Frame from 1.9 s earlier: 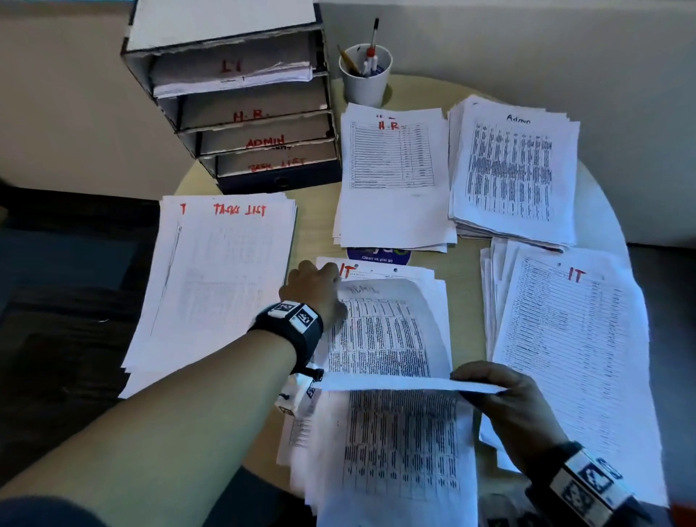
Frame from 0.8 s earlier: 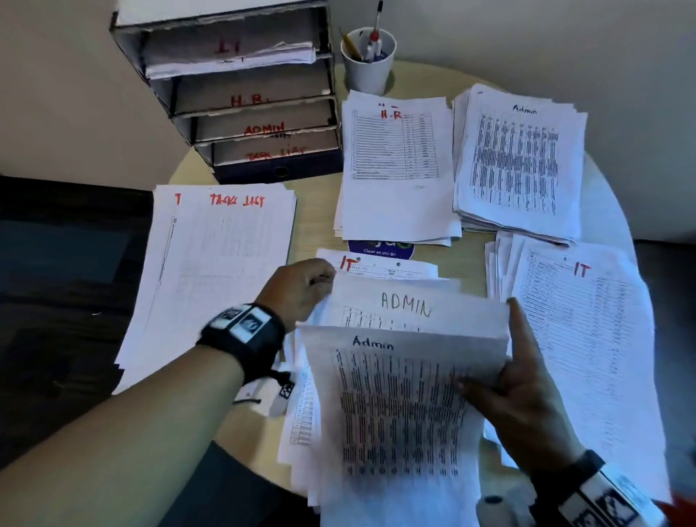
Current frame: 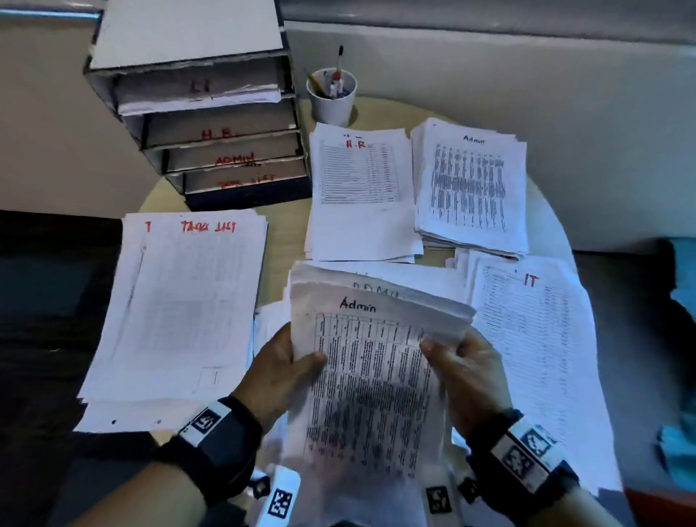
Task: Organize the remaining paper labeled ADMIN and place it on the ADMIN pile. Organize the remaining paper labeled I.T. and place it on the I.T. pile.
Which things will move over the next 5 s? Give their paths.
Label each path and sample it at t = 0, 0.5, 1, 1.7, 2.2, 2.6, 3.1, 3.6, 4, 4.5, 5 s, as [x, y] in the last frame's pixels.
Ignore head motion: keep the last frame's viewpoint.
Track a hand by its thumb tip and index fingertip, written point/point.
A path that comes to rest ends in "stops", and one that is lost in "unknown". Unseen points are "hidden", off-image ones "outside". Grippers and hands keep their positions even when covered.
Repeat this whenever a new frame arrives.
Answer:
sheets labeled ADMIN: [370, 397] [358, 351] [392, 291] [476, 181] [466, 180] stops
sheets labeled I.T.: [327, 288] [327, 288] [327, 288] [327, 288] [327, 288] [331, 377] [357, 438] [364, 431] [365, 431] [354, 420] [376, 376]
left hand: [323, 347]/[328, 327] [310, 336]/[317, 318] [331, 281]/[337, 277] [332, 402]/[311, 339] [315, 326]/[292, 303] [294, 317]/[297, 331] [297, 331]/[303, 307] [314, 321]/[318, 320] [281, 326]/[293, 300] [314, 343]/[321, 345] [323, 359]/[327, 331]
right hand: [425, 342]/[429, 325] [410, 352]/[408, 344] [457, 330]/[452, 332] [510, 206]/[514, 206] [371, 457]/[369, 426] [379, 422]/[376, 374] unknown

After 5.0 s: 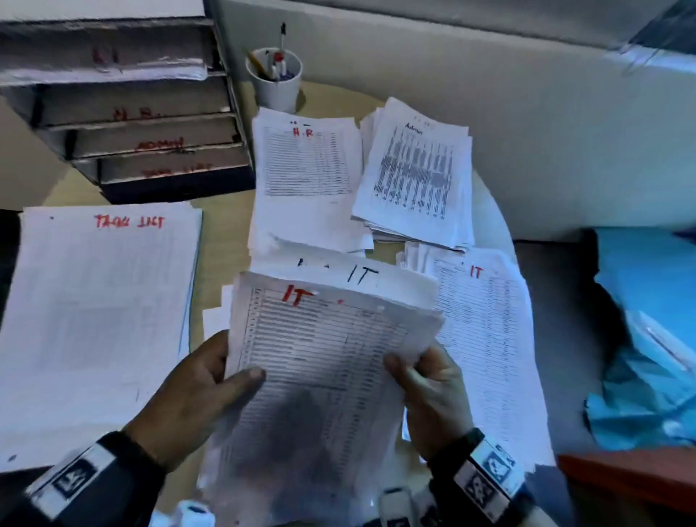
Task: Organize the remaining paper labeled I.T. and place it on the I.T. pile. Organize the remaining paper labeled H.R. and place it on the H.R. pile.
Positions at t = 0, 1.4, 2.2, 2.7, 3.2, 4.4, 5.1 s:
sheets labeled I.T.: [318, 386] [478, 346] [478, 346] [478, 346] [478, 346] [478, 346] [476, 377]
sheets labeled H.R.: hidden [299, 418] [314, 410] [328, 411] [305, 338] [315, 182] [315, 182]
I.T. paper pile: [484, 342] [484, 342] [484, 342] [484, 342] [484, 342] [484, 342] [475, 372]
left hand: [262, 369]/[268, 337] [248, 360]/[245, 353] [227, 337]/[227, 324] [238, 330]/[244, 314] [207, 239]/[233, 237] [256, 381]/[262, 320] [427, 396]/[420, 402]
right hand: [383, 357]/[391, 334] [360, 385]/[372, 334] [361, 361]/[361, 328] [365, 356]/[371, 311] [361, 283]/[361, 277] [414, 241]/[424, 239] [519, 395]/[522, 384]

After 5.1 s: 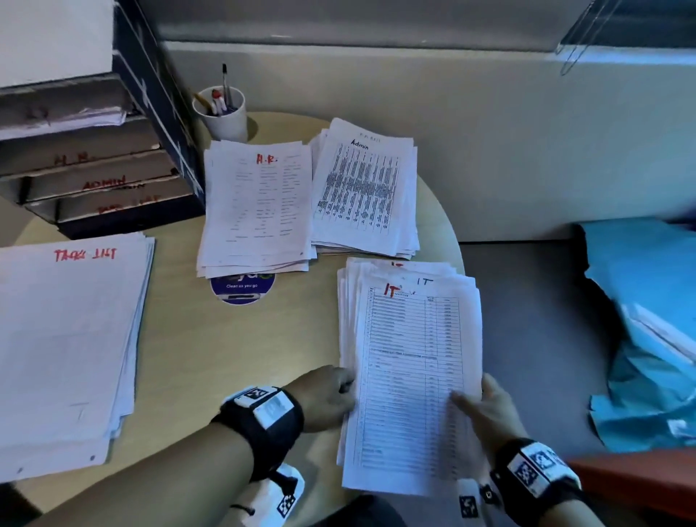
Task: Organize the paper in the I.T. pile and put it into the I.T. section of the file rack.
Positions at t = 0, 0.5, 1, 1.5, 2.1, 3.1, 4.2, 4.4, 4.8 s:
sheets labeled I.T.: [413, 380] [363, 399] [274, 371] [259, 296] [222, 308] [190, 261] [253, 352] [254, 343] [255, 339]
I.T. paper pile: [409, 375] [353, 410] [240, 389] [148, 322] [27, 386] [30, 301] [147, 410] [150, 393] [67, 429]
left hand: [350, 400]/[348, 407] [346, 327]/[353, 317] [230, 369]/[233, 365] [180, 334]/[180, 318] [151, 332]/[144, 287] [95, 289]/[135, 280] [130, 393]/[148, 357] [143, 376]/[148, 347] [142, 312]/[145, 317]
right hand: [455, 395]/[458, 383] [379, 334]/[375, 337] [318, 394]/[342, 364] [287, 337]/[283, 317] [250, 313]/[264, 278] [306, 292]/[309, 261] [338, 350]/[332, 327] [339, 336]/[336, 322] [307, 324]/[289, 314]

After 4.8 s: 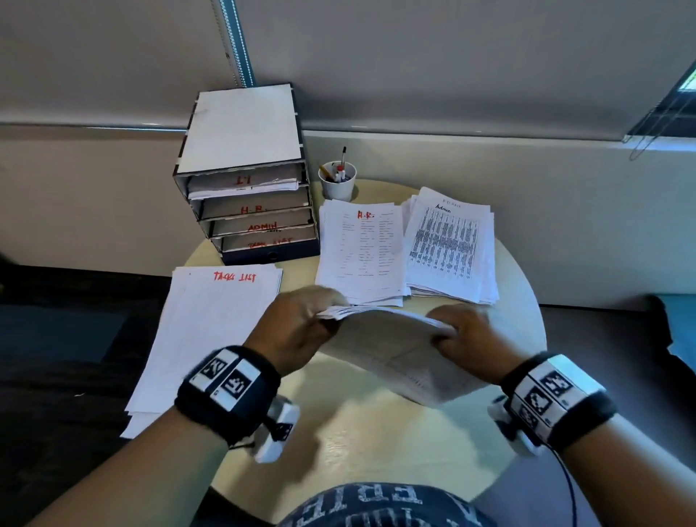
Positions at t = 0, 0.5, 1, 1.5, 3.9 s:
sheets labeled I.T.: [391, 348] [406, 220] [392, 261] [369, 325] [308, 252]
I.T. paper pile: [391, 348] [406, 220] [392, 261] [369, 326] [307, 254]
left hand: [345, 312]/[346, 316] [335, 265]/[337, 246] [349, 315]/[331, 282] [335, 320]/[330, 304] [189, 202]/[194, 202]
right hand: [437, 339]/[423, 330] [427, 275]/[434, 258] [414, 311]/[420, 300] [418, 348]/[418, 332] [335, 282]/[338, 256]

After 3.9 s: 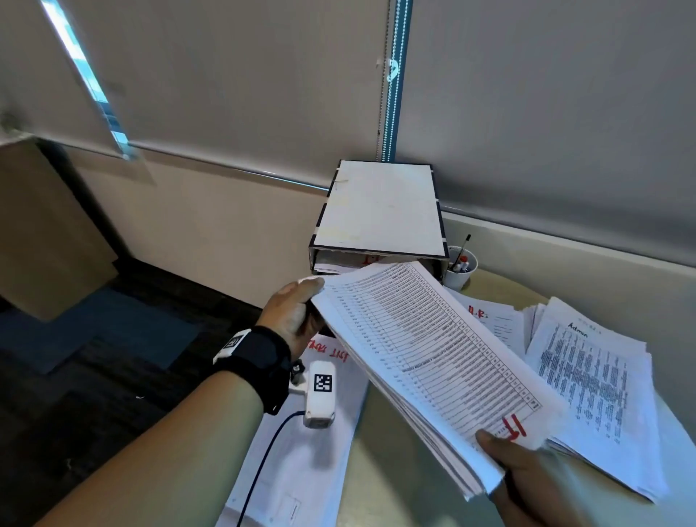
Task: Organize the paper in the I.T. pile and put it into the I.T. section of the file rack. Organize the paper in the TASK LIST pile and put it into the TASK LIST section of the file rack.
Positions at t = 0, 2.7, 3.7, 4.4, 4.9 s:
sheets labeled I.T.: [430, 364] [380, 269] stops
I.T. paper pile: [430, 367] [381, 270] stops
TASK LIST paper pile: [299, 435] hidden outside outside outside

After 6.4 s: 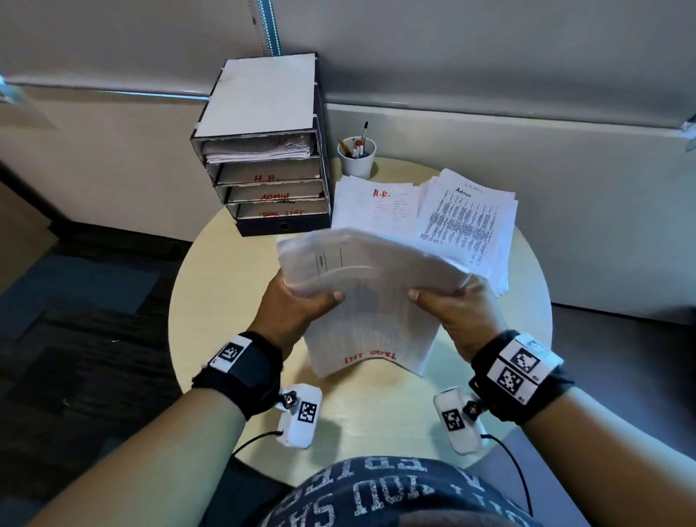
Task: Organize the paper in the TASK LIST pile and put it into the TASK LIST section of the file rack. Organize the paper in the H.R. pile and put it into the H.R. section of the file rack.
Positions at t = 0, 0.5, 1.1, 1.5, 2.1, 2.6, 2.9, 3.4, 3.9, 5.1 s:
TASK LIST paper pile: [372, 299] [371, 298] [357, 254] [389, 281] [348, 324] [344, 339] [314, 369] [302, 316] [311, 266] hidden
left hand: [345, 296]/[331, 265] [348, 314]/[338, 284] [304, 250]/[305, 245] [281, 284]/[284, 271] [286, 341]/[278, 322] [279, 333]/[274, 328] [258, 356]/[257, 354] [219, 306]/[221, 315] [229, 324]/[232, 328] unknown
right hand: [410, 297]/[415, 280] [404, 316]/[409, 303] [426, 299]/[423, 281] [469, 282]/[458, 260] [427, 328]/[431, 318] [412, 342]/[409, 332] [371, 372]/[380, 366] [355, 326]/[359, 318] [353, 283]/[351, 274] unknown

